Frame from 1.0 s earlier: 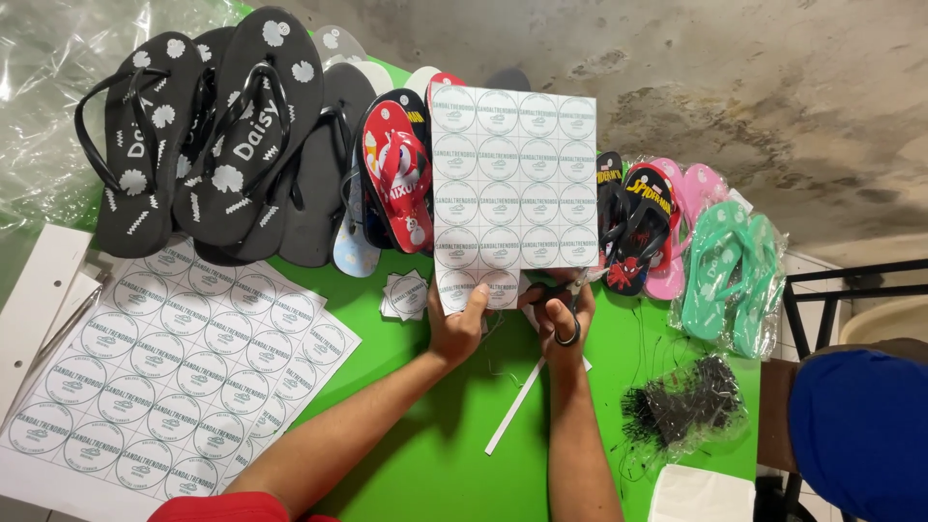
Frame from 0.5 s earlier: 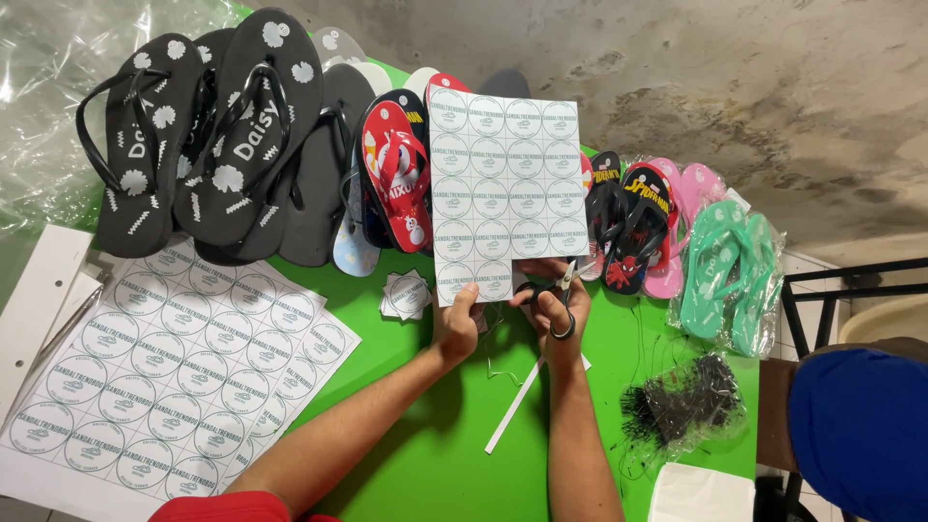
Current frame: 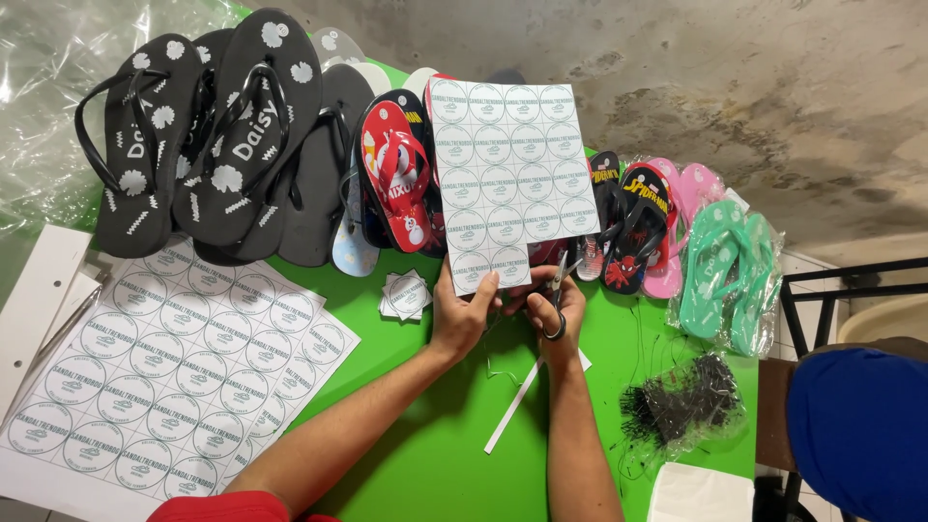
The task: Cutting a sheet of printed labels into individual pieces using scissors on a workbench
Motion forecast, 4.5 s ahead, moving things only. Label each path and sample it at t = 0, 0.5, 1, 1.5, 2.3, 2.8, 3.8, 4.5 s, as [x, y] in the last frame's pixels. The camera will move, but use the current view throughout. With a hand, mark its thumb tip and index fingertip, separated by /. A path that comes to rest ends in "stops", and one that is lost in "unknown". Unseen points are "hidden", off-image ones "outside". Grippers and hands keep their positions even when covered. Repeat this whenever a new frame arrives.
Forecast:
black-handled scissors: [554, 300] [538, 317] [519, 328] [515, 326] [513, 324] stops
left hand: [490, 272]/[485, 267] [487, 271]/[492, 283] [495, 280]/[491, 299] [495, 281]/[491, 315] stops
right hand: [533, 295]/[530, 272] [521, 338]/[517, 321] [502, 356]/[495, 339] [487, 346]/[490, 332] stops

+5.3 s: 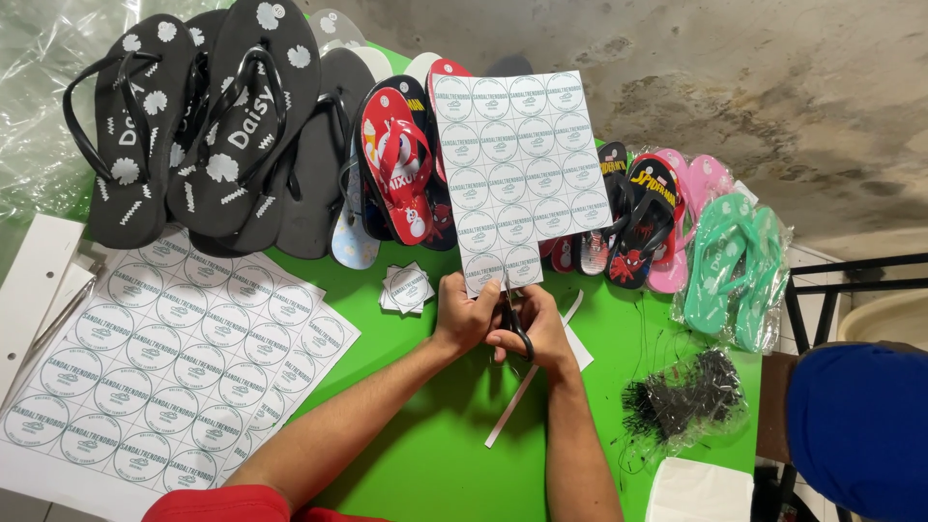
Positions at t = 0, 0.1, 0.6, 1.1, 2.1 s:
right hand: [484, 340]/[494, 304] [484, 339]/[494, 304] [484, 337]/[494, 304] [486, 336]/[495, 304] [483, 333]/[501, 273]

